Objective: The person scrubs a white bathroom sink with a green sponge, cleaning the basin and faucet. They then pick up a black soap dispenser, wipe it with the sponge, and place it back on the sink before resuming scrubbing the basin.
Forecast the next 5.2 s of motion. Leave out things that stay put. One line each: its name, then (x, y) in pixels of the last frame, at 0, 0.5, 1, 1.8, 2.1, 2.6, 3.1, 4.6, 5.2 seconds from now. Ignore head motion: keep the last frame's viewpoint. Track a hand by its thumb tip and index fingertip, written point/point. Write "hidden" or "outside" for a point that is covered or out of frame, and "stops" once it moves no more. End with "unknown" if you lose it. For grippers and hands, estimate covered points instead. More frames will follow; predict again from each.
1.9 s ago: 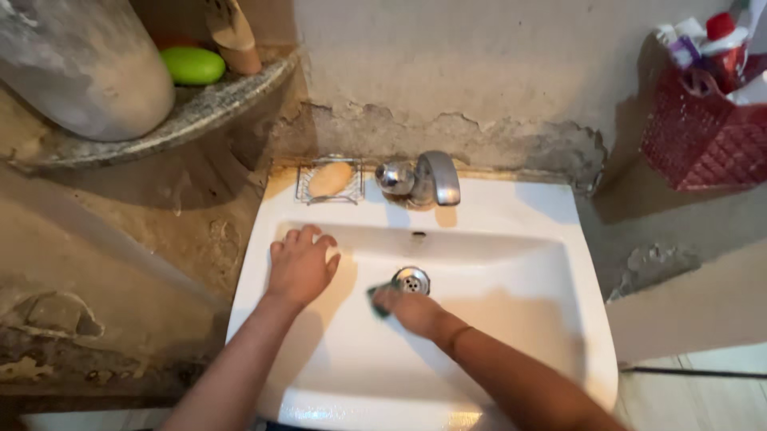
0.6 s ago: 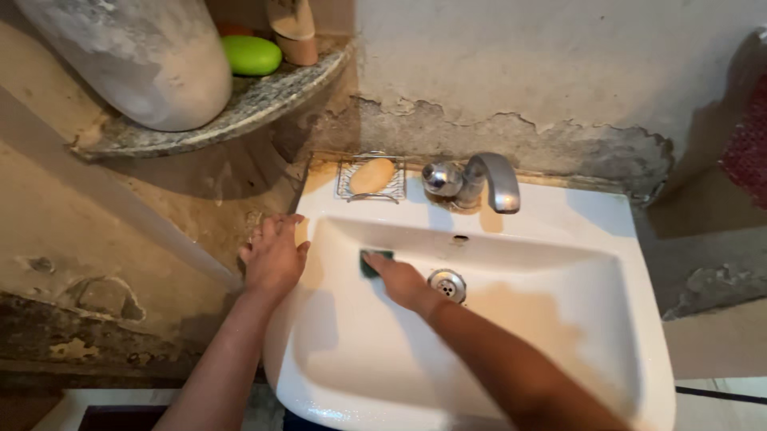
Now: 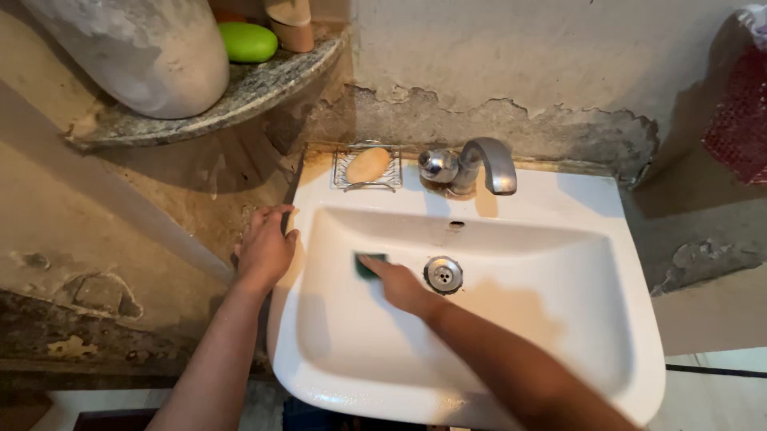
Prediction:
green scrub sponge: (370, 265) (286, 326) (268, 348) (296, 293) (273, 325) (575, 338) (377, 323) (406, 375) (363, 353)
left hand: (296, 235)/(288, 212) (242, 237)/(246, 212) (249, 232)/(249, 213) (303, 222)/(298, 203) (305, 218)/(303, 200) (355, 241)/(357, 228) (402, 269)/(401, 257) (399, 270)/(400, 258) (386, 262)/(387, 237)
right hand: (389, 282)/(361, 257) (301, 322)/(279, 308) (297, 351)/(273, 350) (312, 305)/(292, 301) (286, 343)/(276, 344) (579, 353)/(560, 344) (396, 327)/(383, 327) (435, 373)/(406, 380) (385, 353)/(357, 357)

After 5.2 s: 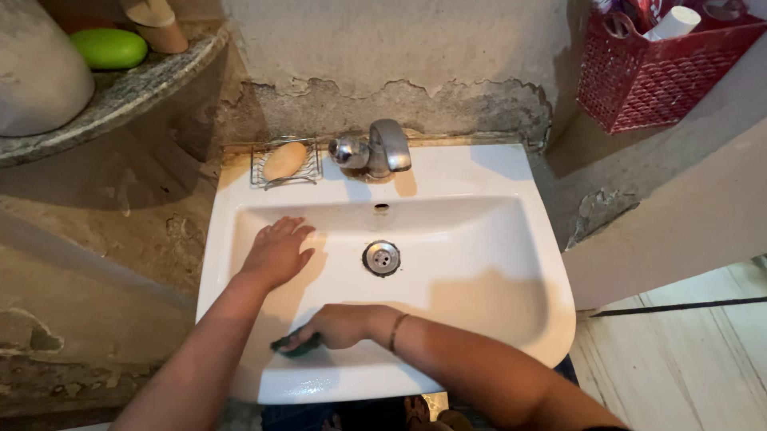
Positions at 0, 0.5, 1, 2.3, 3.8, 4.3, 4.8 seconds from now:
green scrub sponge: (297, 344) (411, 332) (434, 323) (519, 162) (475, 151) (456, 165) (514, 170)
left hand: (311, 252)/(310, 228) (344, 238)/(344, 203) (342, 236)/(343, 202) (336, 238)/(337, 207) (341, 247)/(342, 216) (335, 252)/(336, 221) (350, 242)/(351, 209)
right hand: (319, 340)/(291, 348) (420, 330)/(402, 338) (439, 331)/(428, 333) (513, 172)/(505, 163) (477, 161)/(464, 150) (447, 175)/(439, 164) (507, 181)/(499, 172)

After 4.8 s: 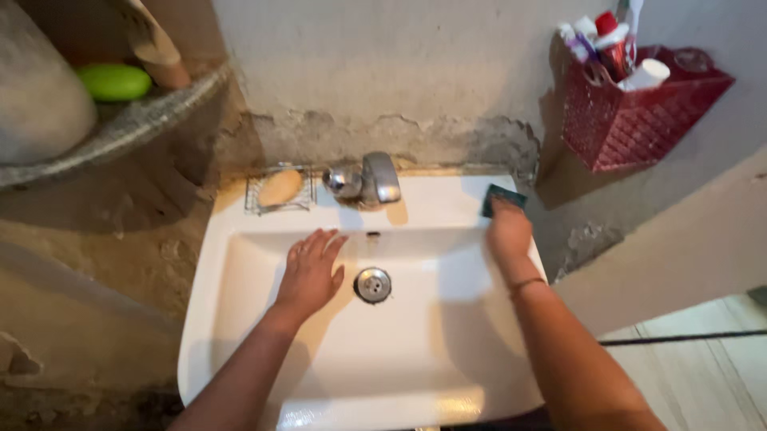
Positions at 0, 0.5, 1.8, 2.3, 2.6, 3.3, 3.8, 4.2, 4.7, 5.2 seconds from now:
green scrub sponge: (502, 201) (511, 242) (437, 342) (375, 326) (428, 289) (336, 338) (281, 338) (392, 288) (375, 326) (413, 302)
wire soap dish with beige soap bar: (279, 189) (279, 189) (279, 189) (279, 189) (279, 189) (279, 189) (279, 189) (279, 189) (285, 195) (273, 217)
left hand: (339, 271)/(342, 238) (349, 270)/(352, 241) (352, 288)/(359, 259) (328, 293)/(333, 265) (308, 295)/(314, 265) (274, 288)/(277, 260) (239, 272)/(241, 245) (236, 239)/(232, 223) (258, 207)/(259, 211) (243, 233)/(247, 236)
right hand: (495, 212)/(488, 203) (532, 261)/(513, 237) (451, 341)/(446, 338) (382, 334)/(388, 336) (415, 302)/(416, 296) (341, 325)/(339, 316) (292, 341)/(273, 345) (389, 300)/(383, 298) (387, 334)/(367, 318) (424, 314)/(409, 297)

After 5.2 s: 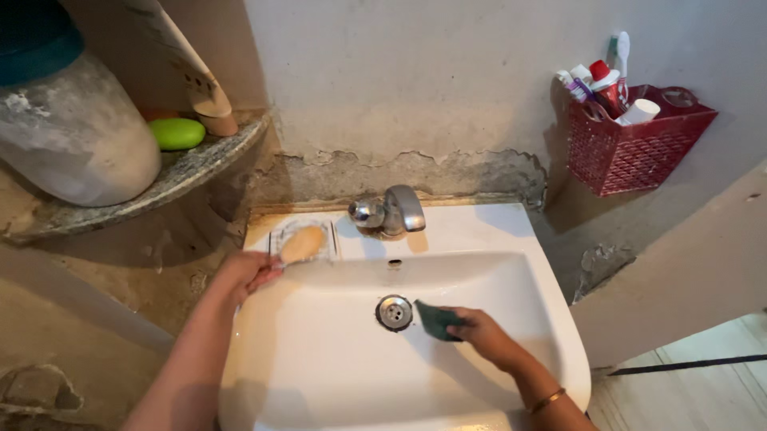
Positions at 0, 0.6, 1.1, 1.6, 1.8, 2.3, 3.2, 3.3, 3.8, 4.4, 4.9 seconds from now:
green scrub sponge: (439, 321) (578, 284) (609, 291) (506, 254) (496, 245) (503, 248) (406, 332) (408, 365) (397, 323) (381, 313) (385, 285)
wire soap dish with beige soap bar: (302, 243) (467, 235) (477, 215) stops
black marbled soap dispenser: hidden hidden hidden outside hidden hidden (379, 315) (376, 323) (351, 307) (355, 306) (377, 314)
left hand: (273, 259)/(277, 262) (438, 248)/(440, 249) (449, 232)/(443, 235) (256, 75)/(234, 103) outside (230, 53)/outside (363, 300)/(386, 299) (361, 303)/(376, 301) (342, 293)/(349, 287) (347, 289)/(338, 278) (348, 286)/(365, 276)
right hand: (450, 332)/(434, 316) (585, 295)/(579, 278) (620, 304)/(608, 288) (517, 266)/(509, 246) (505, 256)/(498, 236) (512, 260)/(505, 239) (440, 357)/(402, 342) (435, 374)/(396, 368) (430, 348)/(396, 333) (414, 328)/(381, 316) (407, 299)/(385, 282)

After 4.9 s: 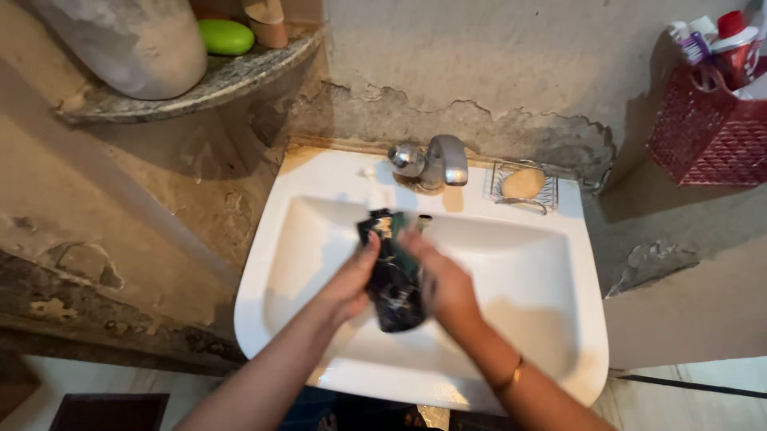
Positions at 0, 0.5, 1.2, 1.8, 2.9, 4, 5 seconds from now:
green scrub sponge: (405, 239) (392, 227) (411, 244) (427, 234) (444, 248) (431, 288) (410, 276)
black marbled soap dispenser: (392, 268) (384, 282) (396, 299) (386, 274) (409, 282) (366, 241) (375, 226)
left hand: (366, 235)/(386, 230) (365, 235)/(388, 236) (396, 264)/(399, 240) (411, 288)/(387, 226) (424, 273)/(408, 230) (327, 207)/(353, 205) (345, 203)/(356, 195)
right hand: (425, 259)/(405, 236) (424, 258)/(390, 228) (429, 270)/(402, 242) (453, 252)/(427, 235) (462, 270)/(440, 244) (452, 319)/(419, 304) (430, 305)/(398, 281)

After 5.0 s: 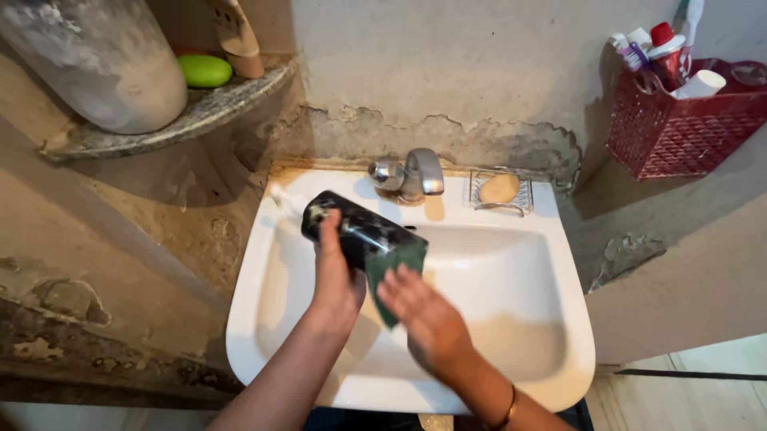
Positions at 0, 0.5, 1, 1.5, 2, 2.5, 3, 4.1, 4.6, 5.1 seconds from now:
green scrub sponge: (394, 278) (425, 248) (407, 288) (386, 321) (377, 317) (393, 282) (388, 236) (382, 238) (363, 270) (394, 298)
black marbled soap dispenser: (360, 233) (396, 268) (368, 262) (368, 278) (364, 266) (365, 254) (382, 277) (378, 279) (354, 255) (355, 251)
left hand: (330, 214)/(340, 206) (357, 228)/(394, 234) (333, 224)/(380, 233) (356, 238)/(379, 248) (347, 225)/(367, 229) (354, 218)/(363, 215) (342, 242)/(375, 241) (353, 228)/(376, 229) (321, 215)/(353, 218) (320, 215)/(332, 214)
right hand: (415, 305)/(383, 283) (440, 272)/(418, 233) (438, 306)/(398, 284) (415, 336)/(371, 312) (413, 342)/(372, 314) (425, 302)/(379, 278) (416, 263)/(378, 227) (418, 272)/(381, 236) (397, 310)/(361, 290) (415, 314)/(382, 298)

